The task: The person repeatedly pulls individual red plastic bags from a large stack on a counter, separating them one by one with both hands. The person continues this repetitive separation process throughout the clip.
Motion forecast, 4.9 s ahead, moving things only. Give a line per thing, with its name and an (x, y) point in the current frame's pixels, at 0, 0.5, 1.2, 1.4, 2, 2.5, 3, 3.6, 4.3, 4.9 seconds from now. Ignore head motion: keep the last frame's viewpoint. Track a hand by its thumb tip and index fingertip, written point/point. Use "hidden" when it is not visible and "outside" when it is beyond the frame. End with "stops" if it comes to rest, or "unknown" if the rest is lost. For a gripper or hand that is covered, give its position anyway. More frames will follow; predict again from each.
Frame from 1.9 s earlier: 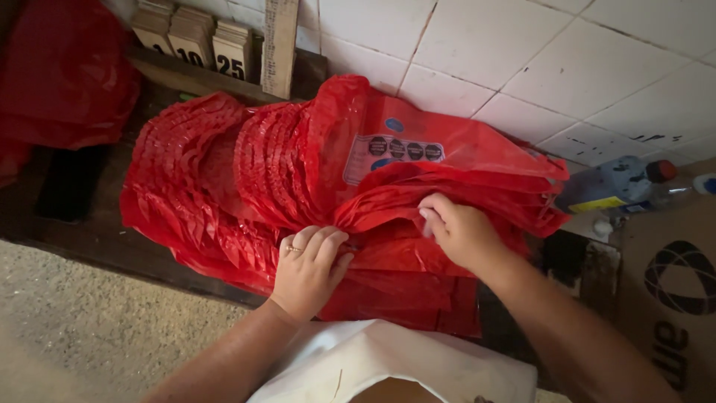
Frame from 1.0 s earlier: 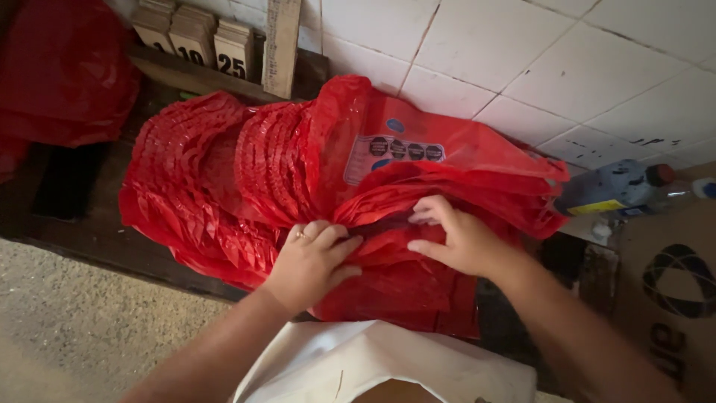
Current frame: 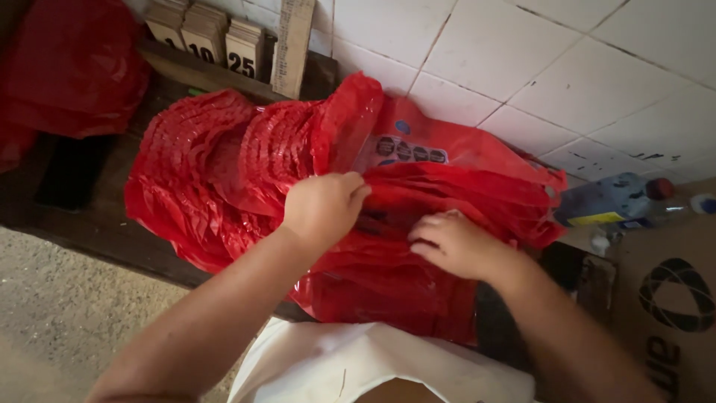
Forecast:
left hand: (364, 193)/(357, 190) (372, 248)/(386, 231) (353, 266)/(363, 252) (356, 267)/(364, 245) (362, 266)/(369, 238) (354, 279)/(366, 254) (354, 275)/(367, 254) stops
right hand: (412, 248)/(413, 240) (422, 204)/(416, 195) (417, 227)/(410, 228) (413, 231)/(410, 227) (415, 225)/(409, 224) (407, 231)/(403, 230) (406, 243)/(397, 226) (416, 220)/(408, 225) (408, 219)/(404, 209) (409, 216)/(400, 215)

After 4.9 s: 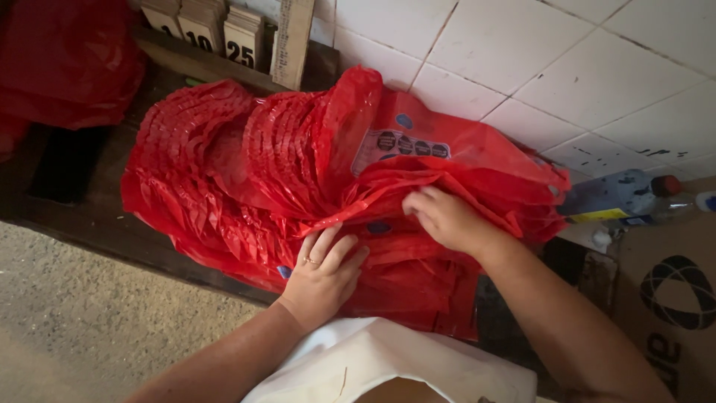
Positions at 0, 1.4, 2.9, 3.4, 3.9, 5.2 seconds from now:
left hand: (358, 268)/(368, 250) (356, 270)/(366, 255) (354, 252)/(353, 243) (351, 211)/(345, 210) (383, 261)/(395, 235) (358, 266)/(369, 253)
right hand: (412, 211)/(402, 210) (406, 214)/(403, 211) (404, 250)/(396, 220) (403, 228)/(401, 212) (411, 205)/(406, 190) (411, 215)/(400, 209)

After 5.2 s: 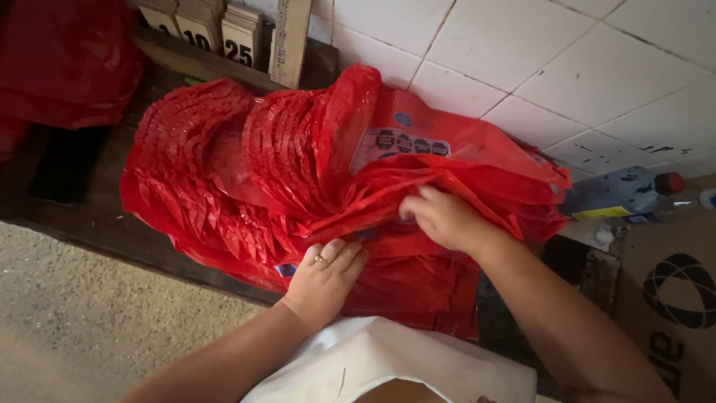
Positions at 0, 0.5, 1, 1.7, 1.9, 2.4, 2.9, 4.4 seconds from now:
left hand: (357, 266)/(369, 252) (353, 245)/(350, 219) (335, 212)/(335, 215) (347, 226)/(344, 217) (346, 203)/(337, 202) (344, 184)/(334, 184) (347, 170)/(335, 171) (347, 182)/(338, 180)
right hand: (411, 214)/(400, 207) (402, 215)/(397, 212) (401, 259)/(393, 223) (403, 213)/(399, 213) (401, 211)/(399, 203) (385, 255)/(381, 214) (400, 260)/(395, 248) (410, 209)/(407, 215)

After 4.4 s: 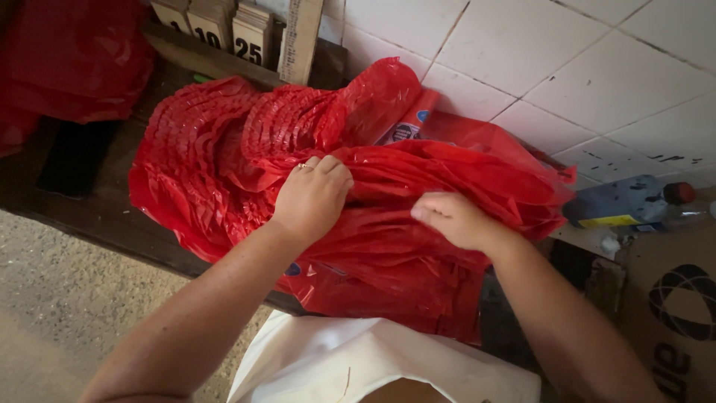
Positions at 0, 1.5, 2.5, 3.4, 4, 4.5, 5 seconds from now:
left hand: (352, 184)/(343, 182) (329, 203)/(333, 199) (344, 240)/(341, 222) (347, 225)/(338, 215) (354, 224)/(347, 213) (354, 222)/(351, 218) (344, 227)/(360, 215)
right hand: (414, 212)/(411, 218) (409, 249)/(403, 224) (425, 214)/(411, 216) (409, 223)/(403, 220) (406, 224)/(401, 217) (399, 243)/(398, 220) (404, 227)/(414, 218)

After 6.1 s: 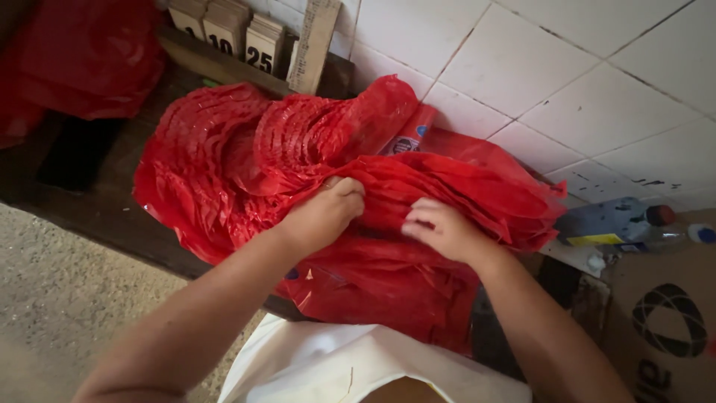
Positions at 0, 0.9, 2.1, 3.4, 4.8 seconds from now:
left hand: (358, 213)/(358, 215) (370, 232)/(366, 230) (368, 218)/(363, 221) (376, 225)/(370, 224) (363, 256)/(366, 241)
right hand: (403, 229)/(406, 225) (403, 237)/(406, 223) (401, 229)/(405, 220) (401, 247)/(404, 228) (405, 219)/(405, 215)

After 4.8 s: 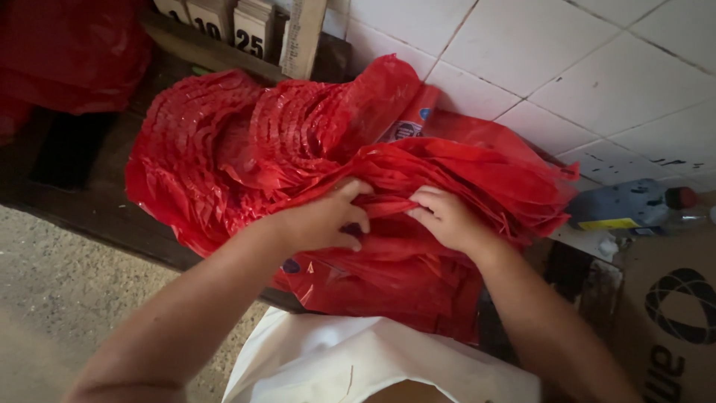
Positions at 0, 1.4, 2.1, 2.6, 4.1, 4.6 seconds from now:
left hand: (364, 250)/(367, 234) (370, 248)/(372, 231) (376, 203)/(368, 211) (363, 263)/(357, 253) (346, 237)/(351, 231) (348, 259)/(355, 233)
right hand: (408, 209)/(408, 205) (405, 208)/(407, 208) (403, 207)/(408, 212) (406, 190)/(412, 199) (404, 207)/(400, 201) (400, 206)/(398, 202)

